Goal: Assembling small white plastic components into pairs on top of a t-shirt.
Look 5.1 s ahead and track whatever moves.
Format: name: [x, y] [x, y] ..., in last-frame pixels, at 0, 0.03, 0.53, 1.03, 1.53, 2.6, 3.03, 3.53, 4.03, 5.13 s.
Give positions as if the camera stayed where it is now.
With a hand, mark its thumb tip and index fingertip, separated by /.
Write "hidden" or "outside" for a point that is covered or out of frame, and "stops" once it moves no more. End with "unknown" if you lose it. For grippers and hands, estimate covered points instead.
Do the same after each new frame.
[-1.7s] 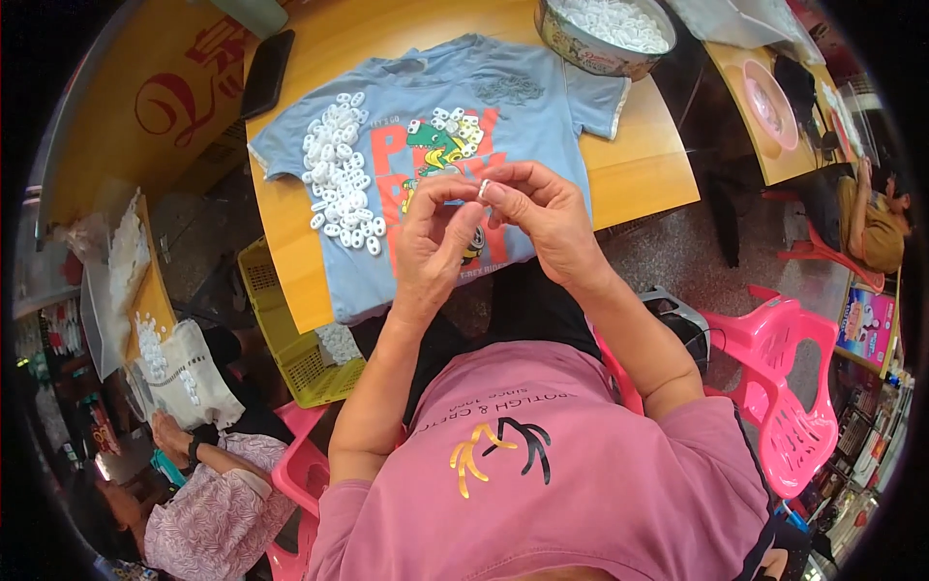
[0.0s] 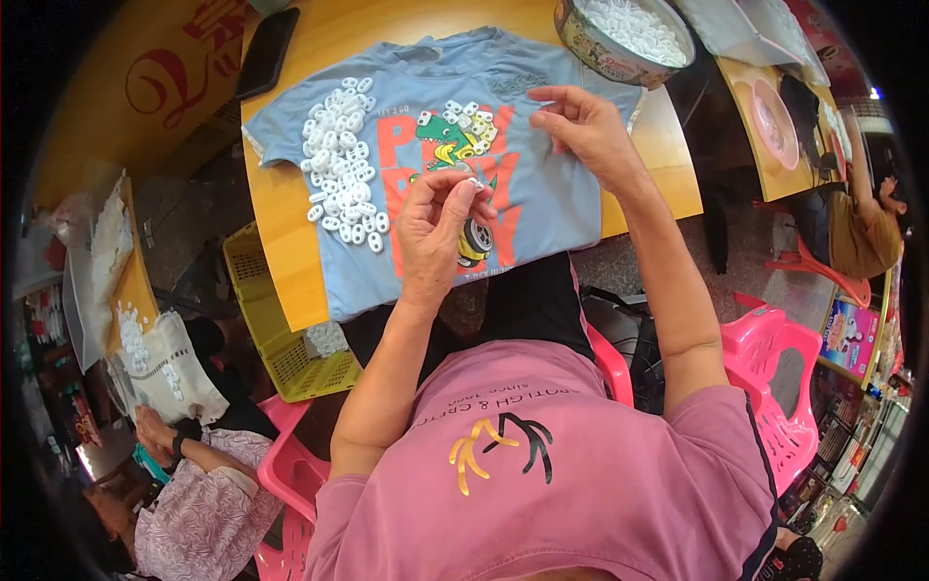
white oval plastic base with metal insert: [476, 183] [476, 183] [479, 184] [479, 172] [486, 186] [482, 211] [490, 213] [496, 221] [502, 225] [496, 218]
left hand: [467, 186]/[470, 177] [467, 186]/[471, 178] [470, 187]/[472, 178] [476, 175]/[480, 170] [484, 193]/[485, 184] [485, 222]/[480, 215] [490, 225]/[485, 216] [489, 235]/[493, 227] [494, 237]/[498, 230] unknown
right hand: [536, 117]/[534, 113] [537, 117]/[533, 113] [549, 119]/[541, 112] [507, 160]/[498, 154] [512, 175]/[498, 175] [505, 202]/[491, 199] [511, 210]/[496, 200] [527, 210]/[509, 204] stops

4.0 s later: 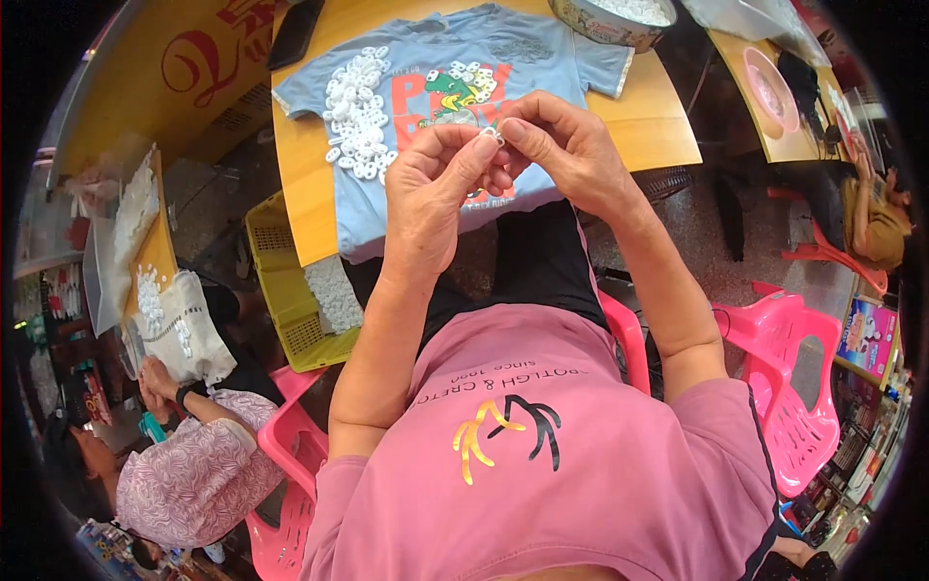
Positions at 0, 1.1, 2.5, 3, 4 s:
white oval plastic base with metal insert: [492, 134] [488, 133] [496, 143] [493, 147] [466, 171]
right hand: [511, 126]/[499, 130] [509, 124]/[501, 129] [512, 147]/[523, 143] [512, 151]/[515, 147] [487, 180]/[493, 173]

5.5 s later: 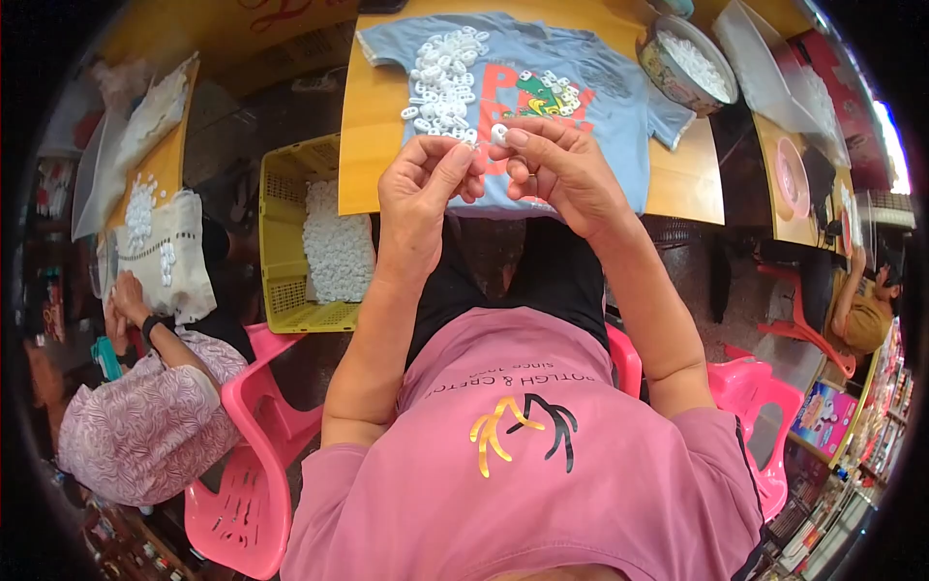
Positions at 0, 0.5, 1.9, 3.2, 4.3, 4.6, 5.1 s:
white oval plastic base with metal insert: [469, 144] [525, 136] [559, 142] [510, 178] hidden hidden hidden
white oval plastic cover: [499, 134] [544, 134] [561, 140] [511, 177] hidden hidden hidden
left hand: [464, 148]/[465, 151] [522, 144]/[521, 137] [552, 150]/[548, 153] [506, 187]/[542, 182] [442, 136]/[445, 117] [515, 69]/[507, 67] [526, 75]/[520, 65]
right hand: [518, 131]/[498, 129] [553, 139]/[533, 122] [573, 152]/[563, 128] [533, 187]/[537, 103] [613, 118]/[619, 115] [630, 116]/[627, 104] [622, 128]/[619, 121]

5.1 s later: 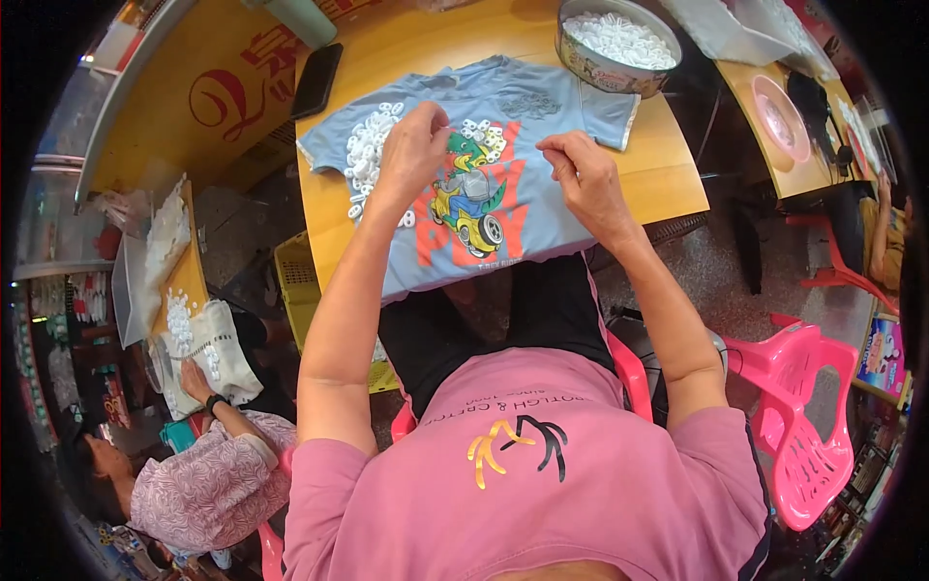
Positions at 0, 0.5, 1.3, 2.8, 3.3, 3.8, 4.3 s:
white oval plastic base with metal insert: hidden [480, 160] [495, 174] [502, 203] stops
left hand: [449, 130]/[442, 121] [477, 163]/[471, 146] [487, 179]/[484, 164] [502, 211]/[498, 209] [496, 214]/[485, 211] stops
right hand: [552, 152]/[546, 145] [508, 159]/[498, 153] [501, 184]/[493, 174] [517, 191]/[507, 191] [508, 192]/[499, 194] [511, 190]/[503, 196] [513, 191]/[507, 197]

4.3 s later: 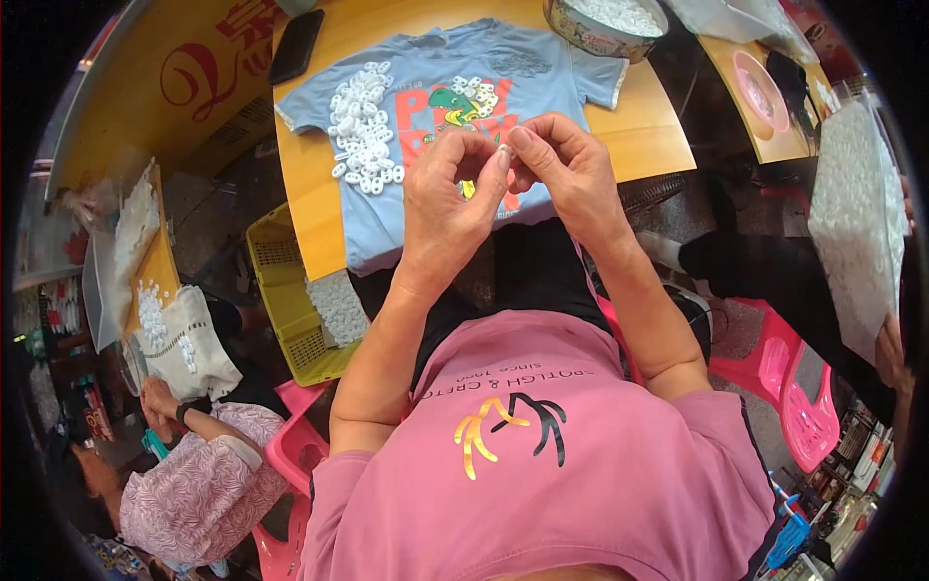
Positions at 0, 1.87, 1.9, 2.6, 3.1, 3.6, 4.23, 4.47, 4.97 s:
white oval plastic base with metal insert: [505, 148] [470, 165] [470, 165] [485, 186] [460, 192] [484, 192] [406, 205] [373, 226] [387, 205]
left hand: [506, 157]/[494, 157] [465, 165]/[463, 168] [467, 167]/[465, 170] [481, 191]/[481, 194] [458, 193]/[460, 197] [480, 196]/[480, 198] [399, 210]/[402, 207] [368, 230]/[372, 227] [381, 209]/[386, 204]
right hand: [518, 133]/[509, 142] [484, 166]/[491, 162] [485, 167]/[493, 164] [504, 193]/[508, 189] [478, 196]/[482, 187] [495, 195]/[504, 193] [472, 111]/[467, 101] [417, 165]/[418, 152] [409, 169]/[409, 156]

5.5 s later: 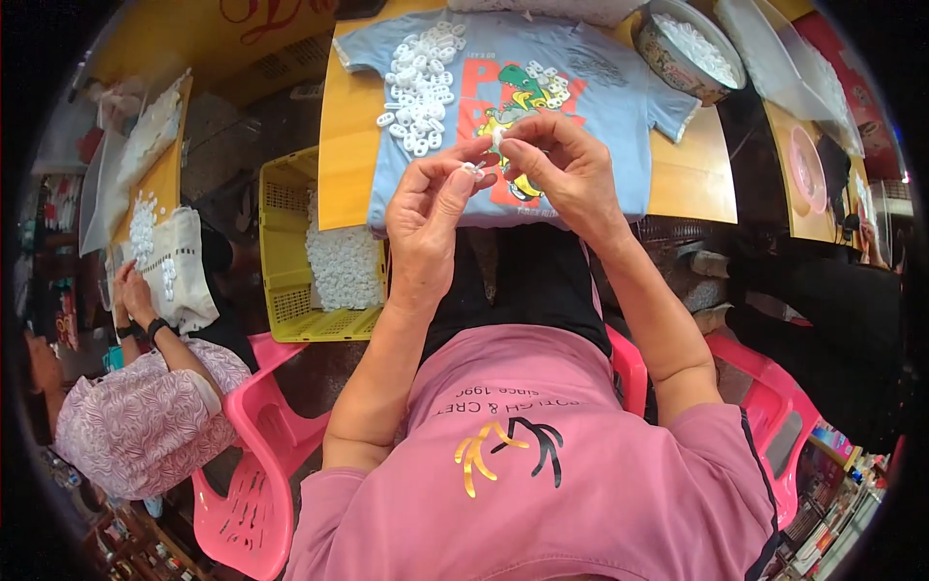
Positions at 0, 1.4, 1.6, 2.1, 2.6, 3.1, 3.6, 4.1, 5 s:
white oval plastic base with metal insert: [472, 170] [512, 149] [517, 145] [509, 121] [501, 125] [373, 176] [293, 220] hidden hidden
white oval plastic cover: [496, 137] [528, 142] [525, 138] [511, 118] [502, 122] [372, 173] [292, 218] hidden hidden
left hand: [461, 173]/[469, 164] [510, 150]/[513, 152] [514, 145]/[515, 152] [503, 128]/[503, 135] [484, 126]/[500, 118] [439, 180]/[482, 172] [301, 222]/[297, 200] [327, 224]/[315, 199] [548, 106]/[549, 99]
right hand: [509, 150]/[508, 133] [544, 146]/[533, 126] [542, 145]/[534, 126] [529, 131]/[521, 120] [527, 117]/[518, 88] [470, 178]/[466, 118] [575, 103]/[573, 96] [583, 80]/[587, 79] [604, 104]/[603, 93]

